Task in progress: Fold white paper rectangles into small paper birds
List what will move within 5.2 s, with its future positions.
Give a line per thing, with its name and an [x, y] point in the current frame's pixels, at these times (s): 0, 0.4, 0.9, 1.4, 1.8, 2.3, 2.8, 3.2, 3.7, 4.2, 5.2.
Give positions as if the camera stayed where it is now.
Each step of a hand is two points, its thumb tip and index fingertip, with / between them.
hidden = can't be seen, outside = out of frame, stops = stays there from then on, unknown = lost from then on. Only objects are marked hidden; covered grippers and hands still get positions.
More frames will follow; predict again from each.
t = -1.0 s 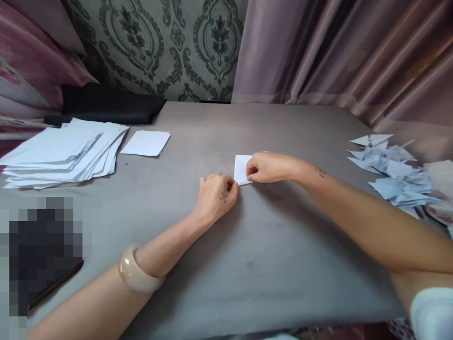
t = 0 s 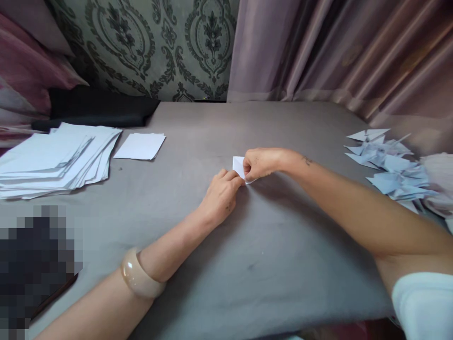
left hand: [231, 188]/[244, 187] [233, 189]/[246, 189] [233, 189]/[247, 186] [231, 190]/[249, 185] [232, 188]/[246, 185] [225, 191]/[235, 194] [233, 186]/[232, 190] [232, 186]/[231, 191] [230, 187]/[229, 188] [230, 192]/[240, 190] [223, 184]/[233, 176]
right hand: [252, 180]/[250, 180] [263, 177]/[252, 172] [258, 173]/[244, 170] [262, 183]/[253, 175] [260, 192]/[245, 180] [260, 196]/[245, 182] [258, 195]/[244, 184] [255, 198]/[244, 187] [246, 202]/[239, 189] [246, 204]/[238, 192] [263, 195]/[256, 190]

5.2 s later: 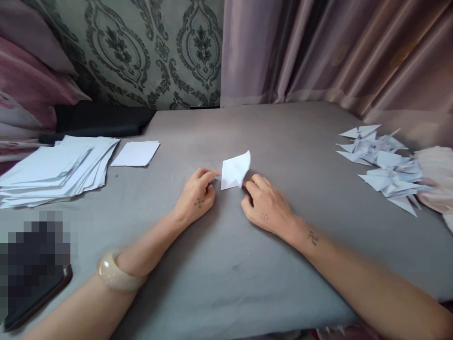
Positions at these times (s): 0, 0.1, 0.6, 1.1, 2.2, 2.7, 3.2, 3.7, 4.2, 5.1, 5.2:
left hand: [212, 187]/[222, 178] [215, 187]/[226, 177] [221, 187]/[232, 179] [226, 193]/[230, 195] [230, 198]/[237, 195] [231, 197]/[236, 198] [241, 189]/[237, 194] [239, 185]/[237, 190] [237, 185]/[237, 188] stops
right hand: [250, 196]/[244, 191] [254, 192]/[247, 180] [252, 184]/[247, 175] [254, 179]/[243, 172] [261, 194]/[255, 200] [266, 196]/[255, 199] [258, 191]/[256, 197] [257, 187]/[254, 192] [256, 187]/[256, 192] [257, 187]/[249, 188] [255, 190]/[245, 192]

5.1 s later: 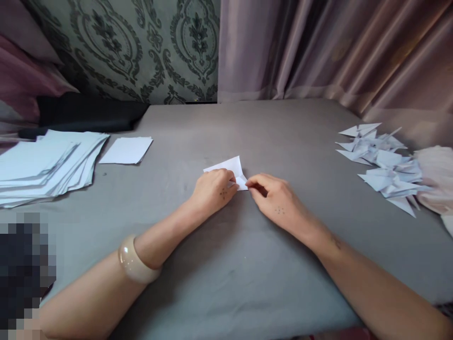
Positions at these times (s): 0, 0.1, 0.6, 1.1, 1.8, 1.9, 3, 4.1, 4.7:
left hand: [234, 185]/[233, 185] [234, 185]/[232, 185] [234, 184]/[231, 188] [233, 185]/[230, 186] [229, 183]/[231, 186] [228, 184]/[231, 187] [224, 195]/[227, 194] [221, 189]/[222, 194] [220, 189]/[220, 192]
right hand: [255, 187]/[246, 188] [253, 190]/[242, 192] [238, 205]/[239, 198] [237, 206]/[238, 193] [236, 206]/[234, 187] [238, 206]/[236, 190] [249, 193]/[240, 192] [236, 186]/[238, 191] [239, 184]/[239, 187]

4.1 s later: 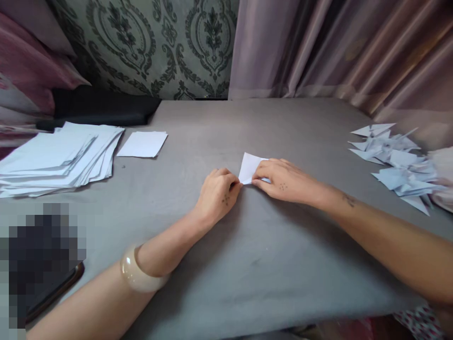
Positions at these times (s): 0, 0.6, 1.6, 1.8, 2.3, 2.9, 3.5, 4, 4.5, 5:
folded white paper: [251, 167] [245, 169] [243, 172] [243, 172] [249, 170] stops
left hand: [239, 184]/[240, 189] [238, 184]/[237, 187] [234, 183]/[235, 182] [232, 184]/[238, 183] [243, 188]/[256, 187] [238, 189]/[255, 187] [240, 193]/[254, 188] [237, 191]/[256, 184] [240, 191]/[250, 188] [243, 181]/[239, 186]
right hand: [255, 182]/[255, 187] [257, 180]/[257, 182] [257, 178]/[255, 179] [257, 178]/[255, 179] [253, 176]/[258, 178] [263, 179]/[258, 175] [271, 176]/[264, 167] [268, 185]/[255, 181] [269, 185]/[256, 185] [268, 187]/[257, 189]

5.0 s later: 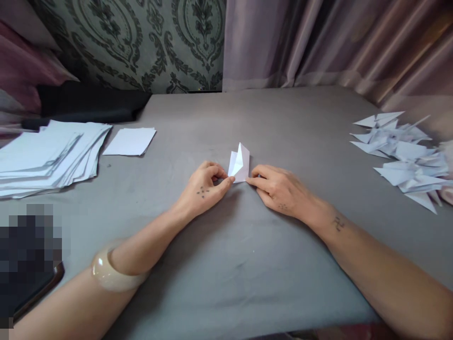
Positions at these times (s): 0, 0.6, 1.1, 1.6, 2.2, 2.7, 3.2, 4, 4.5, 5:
left hand: [231, 179]/[228, 184] [229, 188]/[228, 187] [230, 186]/[228, 187] [227, 183]/[228, 186] [216, 171]/[227, 170] [220, 174]/[234, 169] [219, 171]/[231, 167] [238, 186]/[235, 187] [238, 184]/[235, 184] [236, 181]/[232, 187]
right hand: [259, 184]/[248, 186] [256, 190]/[243, 188] [257, 190]/[242, 187] [248, 196]/[242, 192] [243, 202]/[231, 192] [252, 182]/[237, 171] [255, 176]/[250, 176] [253, 187]/[247, 186] [254, 186]/[252, 188] [255, 184]/[252, 187]

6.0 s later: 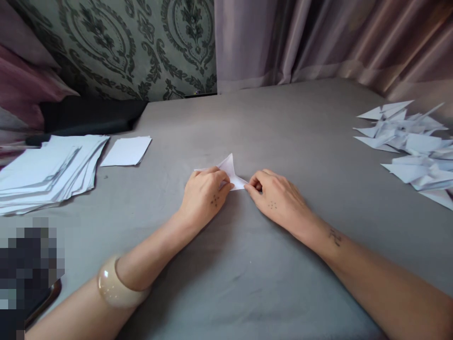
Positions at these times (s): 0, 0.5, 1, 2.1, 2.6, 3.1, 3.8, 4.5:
folded white paper: [228, 171] [229, 172] [227, 172] [227, 171] [225, 171] [226, 173] [240, 173] [235, 171]
left hand: [229, 183]/[228, 187] [229, 184]/[228, 187] [229, 184]/[228, 187] [228, 185]/[229, 187] [224, 185]/[228, 184] [219, 190]/[228, 184] [216, 194]/[228, 185] [219, 190]/[222, 194]
right hand: [250, 185]/[252, 190] [257, 184]/[256, 181] [262, 187]/[250, 185] [255, 192]/[239, 190] [242, 203]/[232, 196] [245, 204]/[241, 202] [248, 193]/[245, 199] [236, 189]/[242, 195]

